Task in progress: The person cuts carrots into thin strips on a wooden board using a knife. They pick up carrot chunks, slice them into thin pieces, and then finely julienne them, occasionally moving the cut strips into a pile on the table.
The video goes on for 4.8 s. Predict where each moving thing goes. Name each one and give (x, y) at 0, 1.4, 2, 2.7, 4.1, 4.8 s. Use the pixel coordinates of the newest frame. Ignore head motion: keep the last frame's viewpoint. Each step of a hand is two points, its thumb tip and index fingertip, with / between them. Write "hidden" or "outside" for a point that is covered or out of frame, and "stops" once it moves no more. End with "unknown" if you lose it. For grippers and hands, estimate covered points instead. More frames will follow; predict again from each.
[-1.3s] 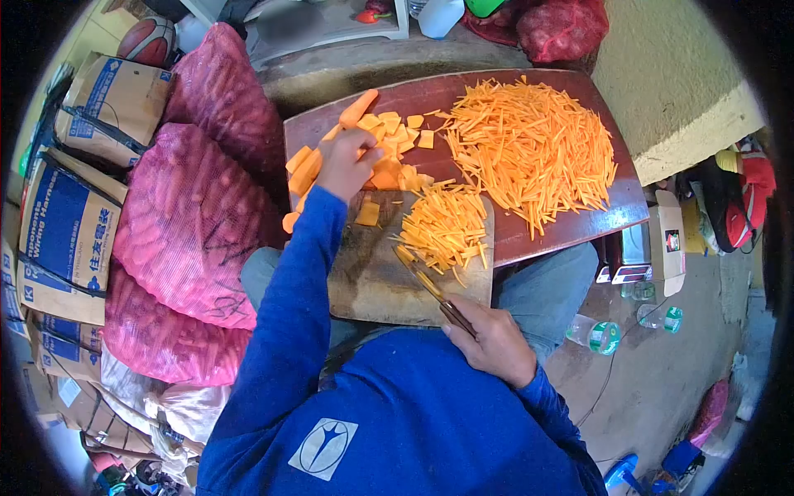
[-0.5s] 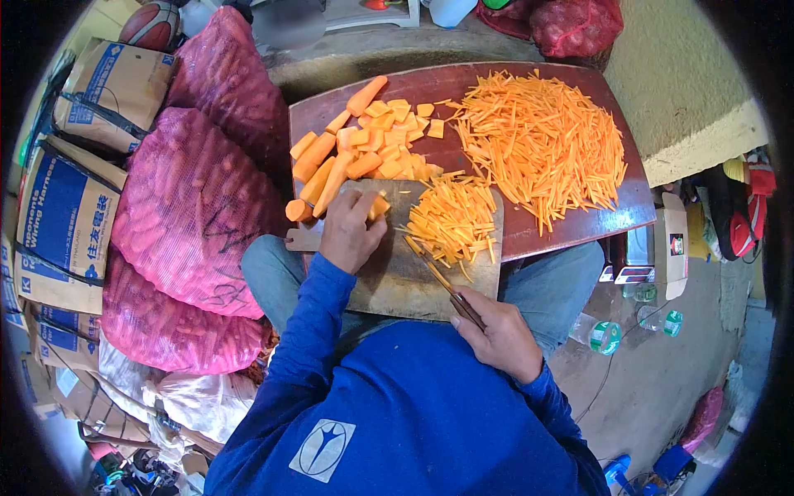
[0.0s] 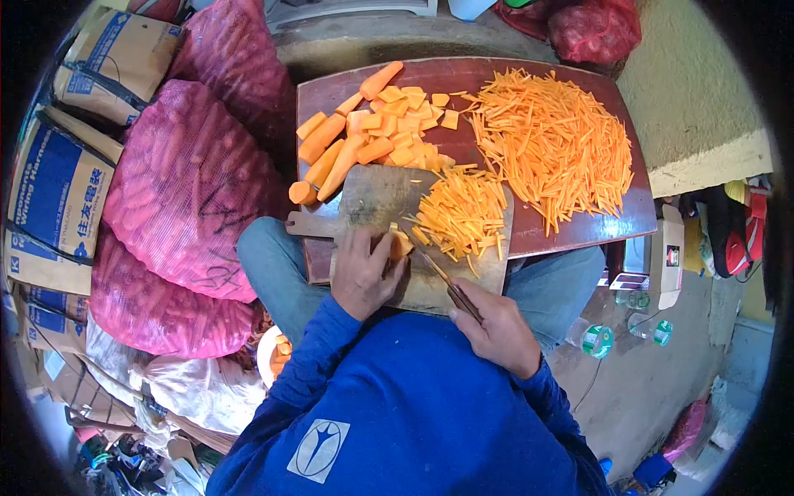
knife with wooden handle: (447, 279) (439, 277) (417, 268) (405, 264) (389, 253) (387, 251)
left hand: (396, 260)/(392, 234) (396, 262)/(390, 243) (392, 266)/(393, 243) (386, 268)/(389, 240) stops
right hand: (453, 315)/(454, 281) (447, 312)/(448, 278) (428, 307)/(430, 271) (419, 299)/(422, 271) (409, 288)/(407, 262) (408, 290)/(405, 262)

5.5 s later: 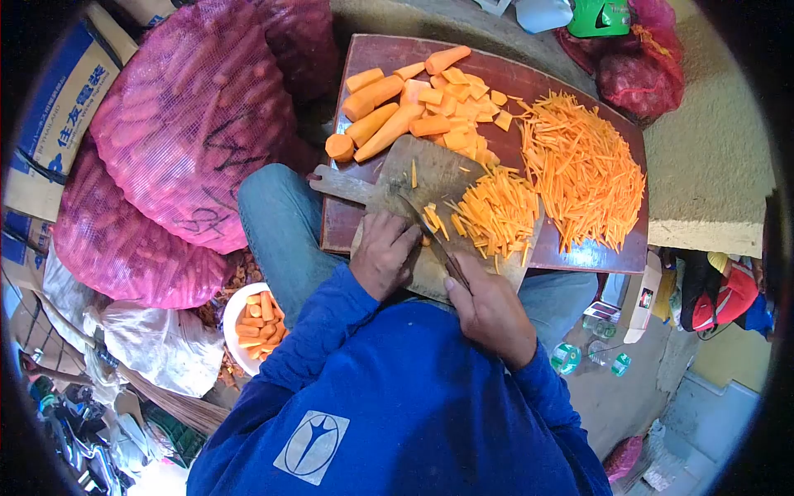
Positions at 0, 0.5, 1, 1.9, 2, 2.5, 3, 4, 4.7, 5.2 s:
knife with wooden handle: (433, 243) (432, 243) (457, 238) (497, 259) (499, 263) (462, 273) (456, 260) (509, 250) (603, 182) (580, 200)
stack of carrot slices: (433, 223) (432, 224) (429, 228) (462, 204) hidden hidden hidden hidden hidden hidden
small pile of carrot strips: (500, 212) (500, 212) (500, 212) (500, 212) (500, 212) (500, 212) (497, 212) (514, 212) (560, 176) (571, 178)
left hand: (413, 248)/(422, 226) (407, 254)/(419, 228) (411, 243)/(415, 229) (447, 196)/(462, 183) (448, 198)/(464, 182) (453, 168)/(460, 155) (505, 164)/(501, 157) (551, 177)/(529, 182) (600, 117)/(583, 133) (580, 162)/(577, 132)
right hand: (445, 283)/(449, 258) (445, 285)/(449, 260) (468, 283)/(471, 263) (509, 304)/(512, 288) (508, 309)/(511, 292) (477, 324)/(481, 286) (455, 304)/(458, 267) (505, 281)/(509, 249) (608, 210)/(607, 194) (584, 234)/(595, 211)

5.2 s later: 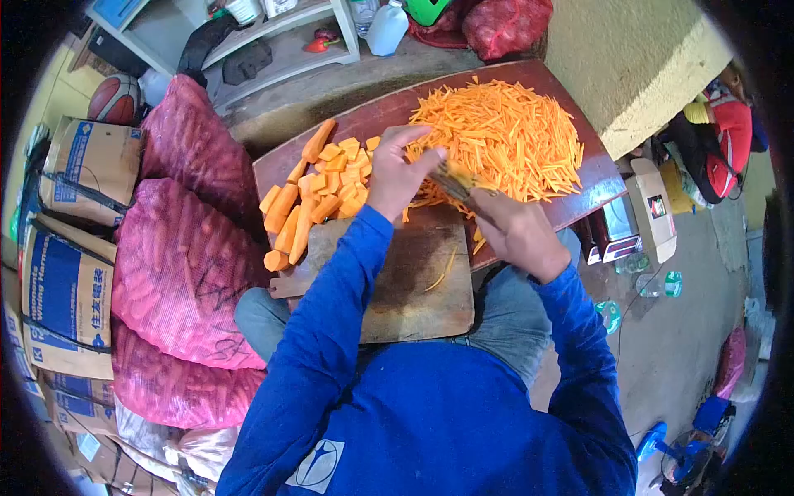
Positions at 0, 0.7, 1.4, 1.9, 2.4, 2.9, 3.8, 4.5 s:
knife with wooden handle: (457, 190) (485, 216) (478, 223) (471, 224) (443, 294) (446, 199) (439, 258) (439, 258)
small pile of carrot strips: (462, 167) (480, 175) (484, 176) hidden hidden hidden hidden hidden
left hand: (443, 154)/(428, 129) (474, 199)/(466, 152) (484, 188)/(475, 141) (425, 167)/(422, 134) (371, 228)/(365, 206) (364, 267)/(354, 248) (360, 203)/(353, 187) (336, 210)/(338, 189)
right hand: (484, 216)/(478, 188) (490, 248)/(483, 222) (487, 256)/(476, 230) (492, 264)/(486, 236) (480, 309)/(468, 292) (460, 236)/(459, 213) (453, 288)/(453, 263) (452, 289)/(452, 264)

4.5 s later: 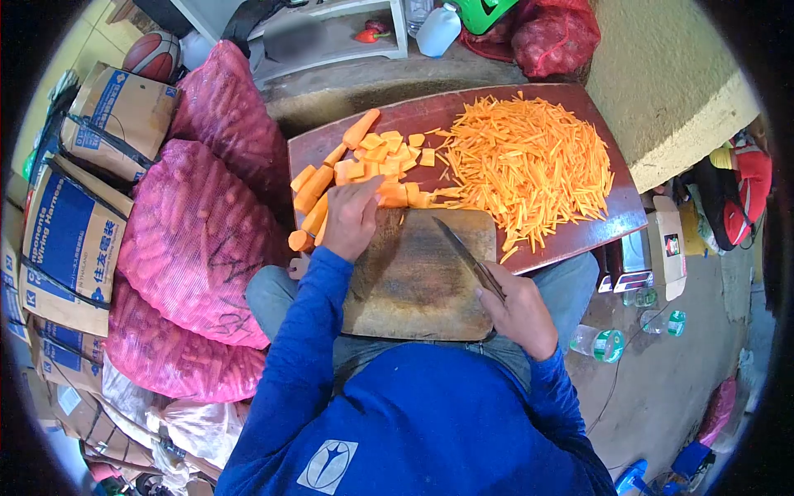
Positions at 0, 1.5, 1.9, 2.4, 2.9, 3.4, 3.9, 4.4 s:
knife with wooden handle: (471, 262) (447, 272) (447, 272) (452, 275) (453, 280) (456, 281) (445, 282) (451, 287)
stack of carrot slices: (370, 188) (380, 257) (382, 258) (413, 276) (410, 270) (412, 267) (418, 276) (425, 276)
left hand: (374, 199)/(380, 178) (378, 258)/(369, 234) (373, 254)/(369, 237) (408, 266)/(407, 258) (406, 286)/(400, 252) (402, 284)/(414, 245) (416, 294)/(411, 277) (429, 297)/(430, 280)
right hand: (480, 293)/(483, 269) (459, 303)/(459, 278) (461, 303)/(462, 280) (462, 306)/(463, 284) (466, 310)/(466, 285) (470, 313)/(469, 294) (459, 313)/(458, 291) (465, 321)/(466, 286)

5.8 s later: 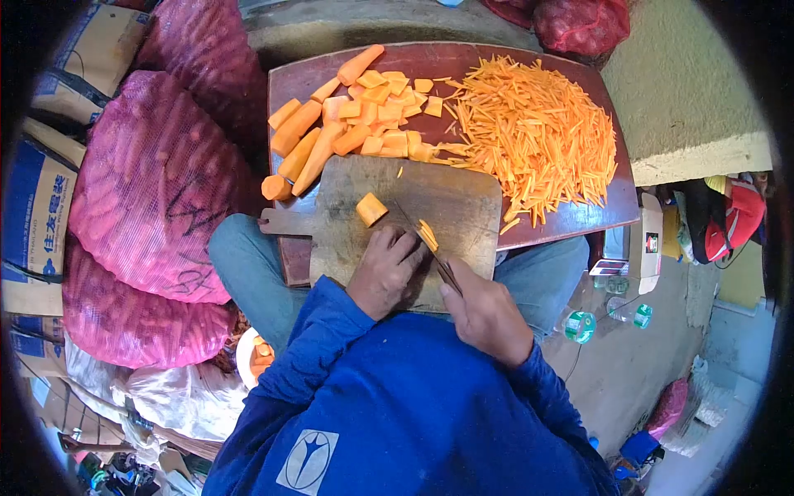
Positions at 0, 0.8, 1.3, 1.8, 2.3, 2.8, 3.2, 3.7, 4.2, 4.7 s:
knife with wooden handle: (429, 249) (451, 271) (444, 268) (432, 253) (441, 259) (444, 276) (440, 274) (427, 254) (435, 260) (437, 269)
stack of carrot slices: (424, 241) (429, 251) stops
right hand: (447, 294)/(450, 268) (463, 309)/(465, 286) (459, 310)/(461, 287) (448, 292)/(447, 264) (453, 300)/(454, 270) (457, 315)/(457, 287) (452, 315)/(451, 288) (445, 295)/(445, 270) (450, 302)/(451, 271) (452, 309)/(454, 283)

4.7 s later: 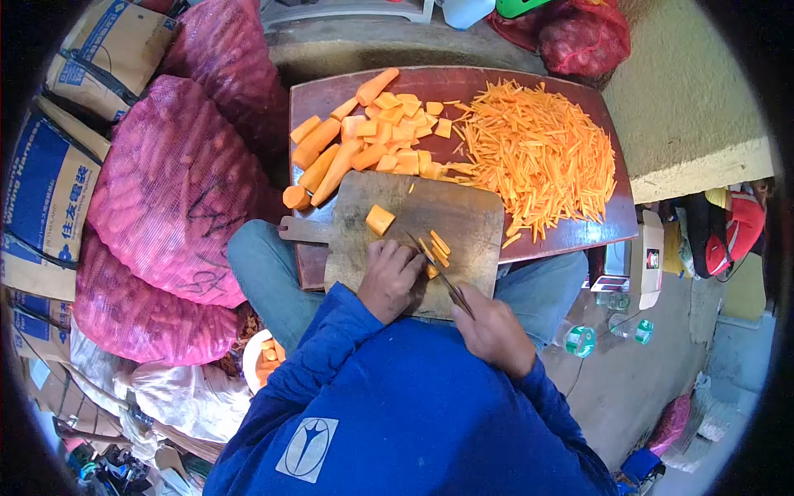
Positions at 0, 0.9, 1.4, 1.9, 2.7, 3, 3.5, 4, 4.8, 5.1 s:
knife with wooden handle: (443, 277) (435, 271) (439, 284) (453, 279) (456, 288) (458, 308) (459, 270) (441, 273) (463, 253) (468, 233)
stack of carrot slices: (433, 264) (430, 264) (427, 260) (432, 260) (435, 253) (450, 230) (450, 230) (450, 230) (450, 224) (478, 201)
squared carrot chunk: (380, 219) (380, 219) (380, 219) (380, 219) (380, 219) (380, 219) (380, 219) (380, 219) (384, 220) (428, 244)
left hand: (413, 282)/(423, 255) (411, 281)/(419, 256) (414, 279)/(419, 261) (416, 273)/(416, 257) (401, 244)/(398, 230) (406, 240)/(403, 228) (409, 259)/(411, 248) (408, 265)/(411, 251) (382, 233)/(378, 210) (421, 261)/(424, 245)
right hand: (455, 313)/(458, 290) (448, 305)/(446, 283) (451, 316)/(455, 300) (469, 314)/(468, 294) (463, 321)/(465, 296) (471, 340)/(471, 318) (472, 300)/(472, 281) (450, 307)/(454, 284) (481, 285)/(481, 268) (482, 266)/(486, 246)

